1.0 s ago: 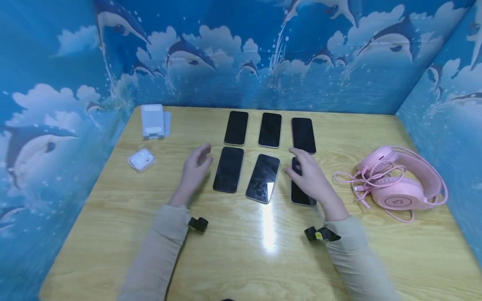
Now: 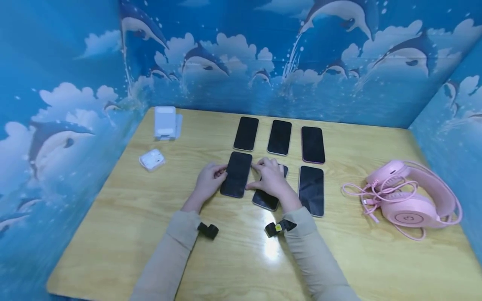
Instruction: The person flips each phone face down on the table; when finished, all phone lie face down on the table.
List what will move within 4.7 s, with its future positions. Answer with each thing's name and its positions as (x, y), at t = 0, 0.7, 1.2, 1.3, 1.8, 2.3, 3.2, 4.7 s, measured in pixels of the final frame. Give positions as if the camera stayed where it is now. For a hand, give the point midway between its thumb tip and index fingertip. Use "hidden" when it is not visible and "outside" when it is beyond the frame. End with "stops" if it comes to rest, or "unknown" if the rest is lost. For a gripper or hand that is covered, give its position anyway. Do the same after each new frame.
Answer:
blue phone: (236, 174) (235, 172) (234, 169) (233, 168) (229, 167) (224, 167) (235, 172) (237, 169)
white phone: (266, 196) (266, 196) (266, 196) (266, 196) (266, 196) (266, 196) (266, 196) (282, 181)
left hand: (226, 169) (228, 170) (229, 167) (228, 167) (222, 164) (211, 162) (223, 171) (261, 192)
right hand: (247, 175) (244, 168) (236, 164) (235, 164) (227, 172) (227, 177) (241, 180) (285, 174)

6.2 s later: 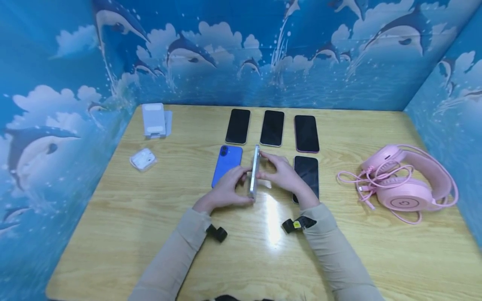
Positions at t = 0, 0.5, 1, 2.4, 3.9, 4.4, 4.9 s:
white phone: (255, 173) (251, 174) (249, 174) (267, 176) (264, 174) stops
white phone: (307, 176) (307, 176) (307, 176) (307, 176) (312, 185) (305, 180) (299, 179)
left hand: (254, 185) (249, 182) (243, 181) (259, 181) (296, 193) stops
right hand: (258, 162) (254, 167) (256, 169) (277, 164) (318, 169) (311, 159) (298, 157)

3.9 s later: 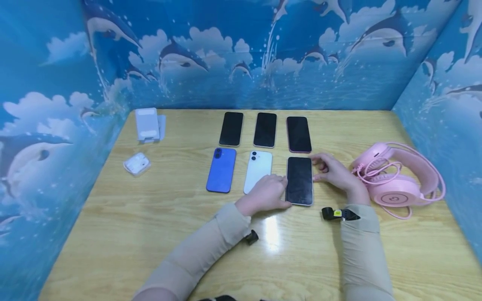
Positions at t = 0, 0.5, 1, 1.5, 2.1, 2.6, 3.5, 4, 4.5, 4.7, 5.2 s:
white phone: (299, 181) (291, 176) (285, 174) (278, 176) (291, 178) (295, 178) (291, 173) stops
pale green phone: (231, 129) (231, 129) (231, 129) (231, 129) (231, 129) (231, 129) (231, 129) (231, 129) (230, 129) (230, 128) (222, 121)
left hand: (289, 192) (287, 193) (286, 190) (275, 190) (280, 196) (284, 196) (230, 140) (220, 135) stops
right hand: (311, 168) (303, 159) (290, 157) (285, 165) (295, 168) (301, 169) (253, 153) (236, 139) (236, 139) (237, 137) (222, 129)

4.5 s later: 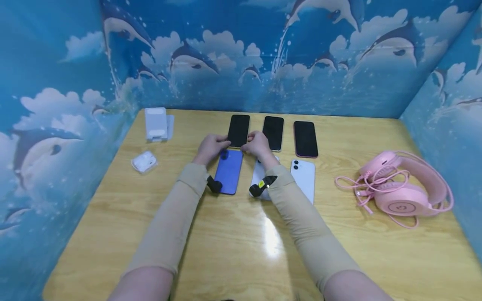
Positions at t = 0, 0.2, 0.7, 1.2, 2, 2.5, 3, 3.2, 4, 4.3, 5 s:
pale green phone: (238, 131) (238, 130) (230, 123) (224, 128) (235, 129) stops
white phone: (273, 133) (273, 133) (273, 133) (273, 133) (273, 133) (273, 133) (273, 133) (273, 133) (273, 133) (273, 133) (268, 124)
left hand: (229, 138) (229, 138) (229, 137) (220, 138) (225, 135) (224, 136) (224, 135) (231, 132) (262, 142) (263, 144) (263, 139)
right hand: (244, 141) (244, 140) (231, 130) (227, 138) (240, 142) (240, 140) (242, 140) (255, 138) (278, 145) (278, 146) (270, 134)

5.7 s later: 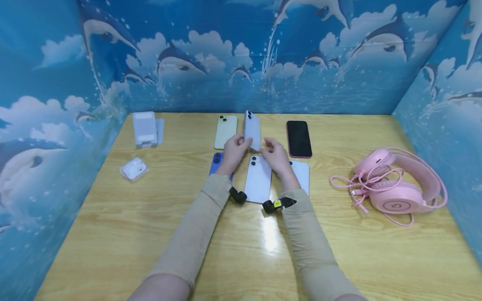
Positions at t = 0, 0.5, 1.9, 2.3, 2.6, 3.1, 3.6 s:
pink phone: (299, 139) (299, 139) (299, 139) (299, 139) (300, 139) (296, 133) (286, 133)
left hand: (250, 140) (252, 140) (280, 142) (290, 147) (290, 147) (293, 144) (284, 138)
right hand: (261, 143) (267, 146) (311, 149) (309, 150) (310, 149) (303, 140) (303, 146)

